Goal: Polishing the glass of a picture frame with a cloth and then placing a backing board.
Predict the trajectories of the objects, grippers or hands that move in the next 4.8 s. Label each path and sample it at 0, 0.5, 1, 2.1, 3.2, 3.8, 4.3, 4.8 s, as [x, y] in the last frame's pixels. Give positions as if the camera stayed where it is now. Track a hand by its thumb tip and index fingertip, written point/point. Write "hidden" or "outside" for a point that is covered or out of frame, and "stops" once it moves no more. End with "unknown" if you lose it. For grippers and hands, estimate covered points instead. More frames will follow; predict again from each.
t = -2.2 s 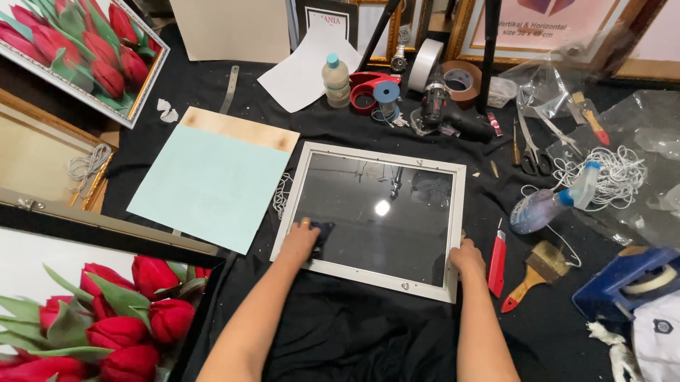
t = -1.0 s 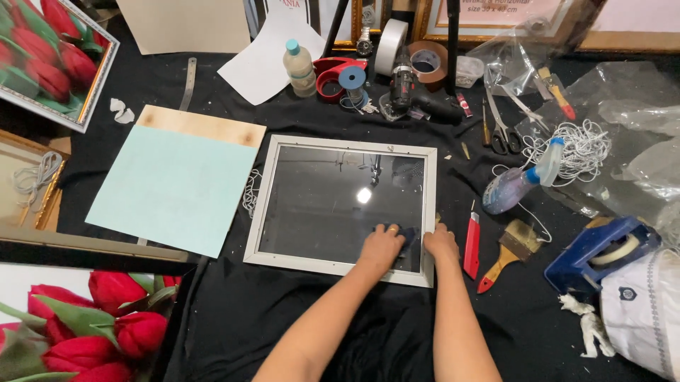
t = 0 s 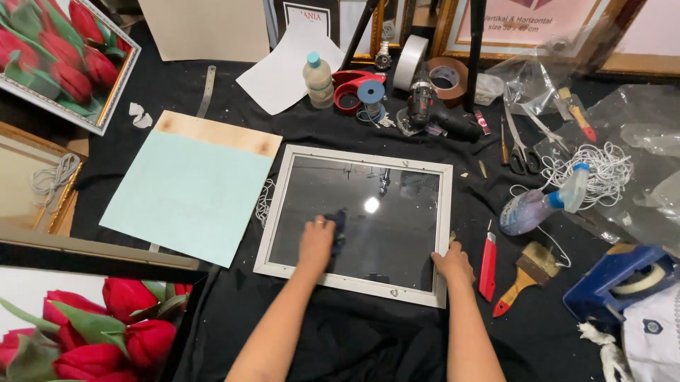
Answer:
dark blue cloth: [333, 226] [354, 204] [358, 199] [369, 177] [432, 188] [291, 197] [412, 254] [286, 234]
left hand: [326, 232]/[331, 229] [359, 223]/[361, 210] [359, 209]/[360, 211] [362, 195]/[374, 177] [439, 206]/[440, 184] [293, 208]/[284, 189] [410, 264]/[421, 244] [288, 242]/[283, 229]
right hand: [436, 254]/[453, 246] [436, 249]/[452, 239] [441, 250]/[453, 241] [444, 248]/[460, 234] [442, 249]/[453, 238] [439, 248]/[448, 238] stops

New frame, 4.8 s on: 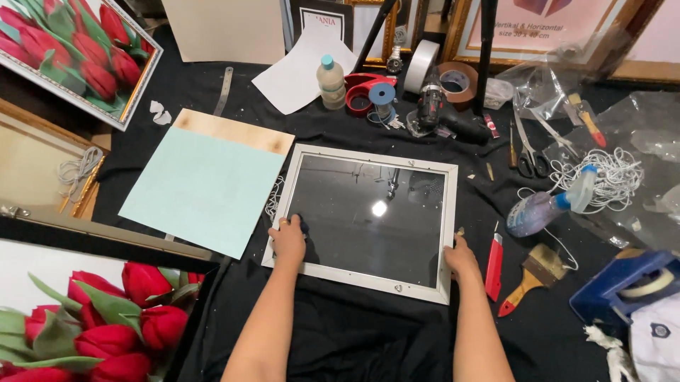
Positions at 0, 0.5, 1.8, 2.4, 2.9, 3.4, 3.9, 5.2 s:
dark blue cloth: [297, 228] [404, 256] [348, 241] [332, 247] [343, 241] [326, 241] [369, 248] [304, 230]
left hand: [299, 236]/[295, 223] [420, 268]/[425, 261] [280, 229]/[273, 235] [293, 227]/[288, 231] [294, 249]/[286, 232] [287, 254]/[286, 230] [286, 249]/[285, 232] [283, 248]/[283, 230]
right hand: [445, 247]/[455, 237] [448, 247]/[458, 239] [337, 248]/[343, 234] [332, 258]/[333, 252] [340, 253]/[339, 249] [324, 254]/[321, 253] [371, 260]/[367, 260] [298, 246]/[297, 247]

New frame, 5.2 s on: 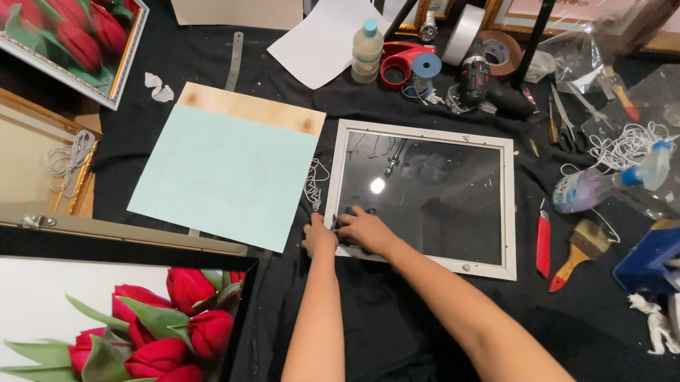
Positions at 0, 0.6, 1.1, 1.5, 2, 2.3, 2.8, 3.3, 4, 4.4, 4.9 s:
dark blue cloth: [350, 221] [434, 236] [488, 246] [428, 229] [351, 188] [357, 148] [362, 143] [360, 226] [373, 145] [445, 164] [477, 166]
left hand: [326, 240]/[323, 221] [322, 239]/[320, 222] [320, 234]/[320, 223] [321, 219]/[319, 221] [326, 215]/[322, 198] [329, 212]/[323, 199] [328, 213]/[323, 200] [326, 211]/[324, 198] stops
right hand: [344, 237]/[344, 240] [434, 248]/[435, 253] [494, 259]/[492, 262] [426, 240]/[422, 240] [348, 202]/[345, 197] [349, 159]/[347, 153] [350, 154]/[348, 147] [346, 241]/[341, 237] [367, 146]/[370, 136] [440, 158]/[444, 146] [471, 158]/[498, 156]

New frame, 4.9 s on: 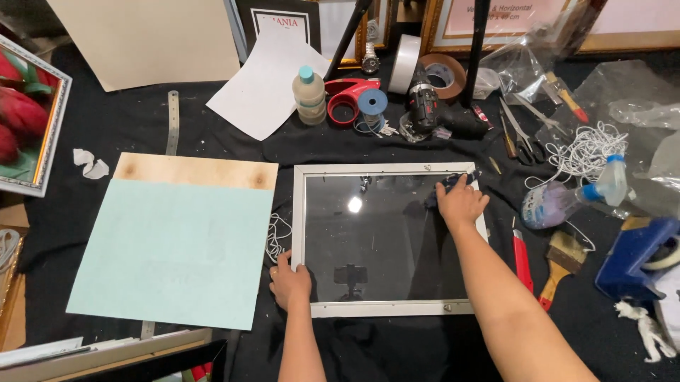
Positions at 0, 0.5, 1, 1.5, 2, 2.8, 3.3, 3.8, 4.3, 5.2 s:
dark blue cloth: [446, 191] [459, 230] [464, 284] [472, 270] [455, 205] [415, 249] [379, 272] [379, 189] [348, 198] [323, 183]
right hand: [439, 184]/[465, 177] [450, 226]/[470, 217] [457, 278]/[480, 271] [471, 271]/[486, 255] [452, 217]/[450, 200] [418, 257]/[420, 251] [371, 286]/[370, 278] [373, 193]/[372, 185] [342, 207]/[340, 201] [313, 187]/[313, 182]

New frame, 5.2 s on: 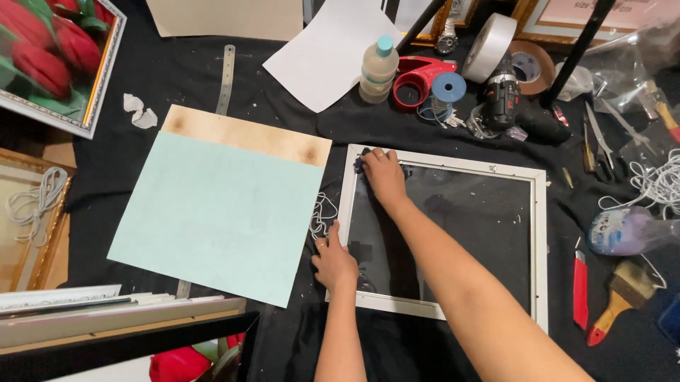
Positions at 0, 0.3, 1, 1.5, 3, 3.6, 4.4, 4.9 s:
dark blue cloth: [376, 166] [371, 258] [368, 268] [379, 167] [435, 237] [498, 268] [465, 282] [465, 282]
left hand: [342, 248]/[335, 225] [344, 248]/[336, 225] [341, 248]/[336, 224] [342, 247]/[336, 225] [344, 247]/[337, 224] [356, 242]/[337, 227] [336, 282]/[316, 272] [434, 361]/[484, 381]
right hand: [365, 167]/[366, 162] [359, 263]/[358, 260] [365, 279]/[365, 278] [377, 172]/[375, 164] [423, 246]/[430, 230] [491, 278]/[495, 260] [495, 296]/[501, 273] [559, 374]/[671, 373]

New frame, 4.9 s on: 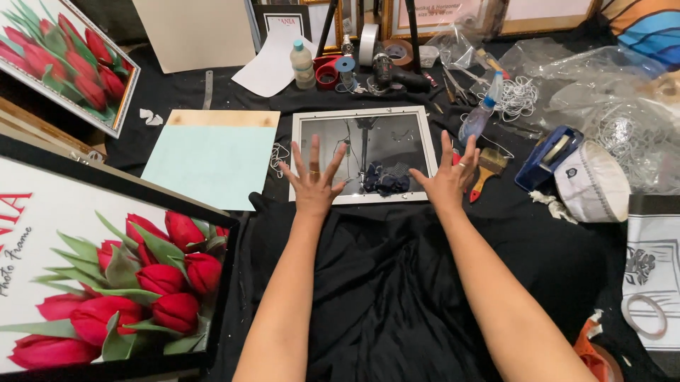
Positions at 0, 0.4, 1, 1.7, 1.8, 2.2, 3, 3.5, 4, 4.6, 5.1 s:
dark blue cloth: [385, 180] [385, 180] [385, 180] [334, 181] [315, 182] [336, 187] [348, 186] [361, 173] [346, 164] [405, 144] [314, 151]
left hand: [341, 181]/[346, 147] [327, 155]/[327, 164] [320, 176]/[314, 178] [295, 201]/[288, 193] [295, 202]/[288, 193] [295, 208]/[286, 198] [292, 198]/[286, 198] [291, 196]/[284, 187] [300, 189]/[286, 179] [298, 190]/[286, 180] [298, 183]/[285, 180]
right hand: [414, 171]/[446, 131] [432, 167]/[441, 181] [395, 164]/[392, 160] [331, 186]/[329, 180] [312, 189]/[310, 183] [339, 192]/[334, 189] [347, 193]/[344, 189] [360, 176]/[354, 169] [342, 166]/[344, 154] [402, 144]/[404, 131] [317, 159]/[310, 143]

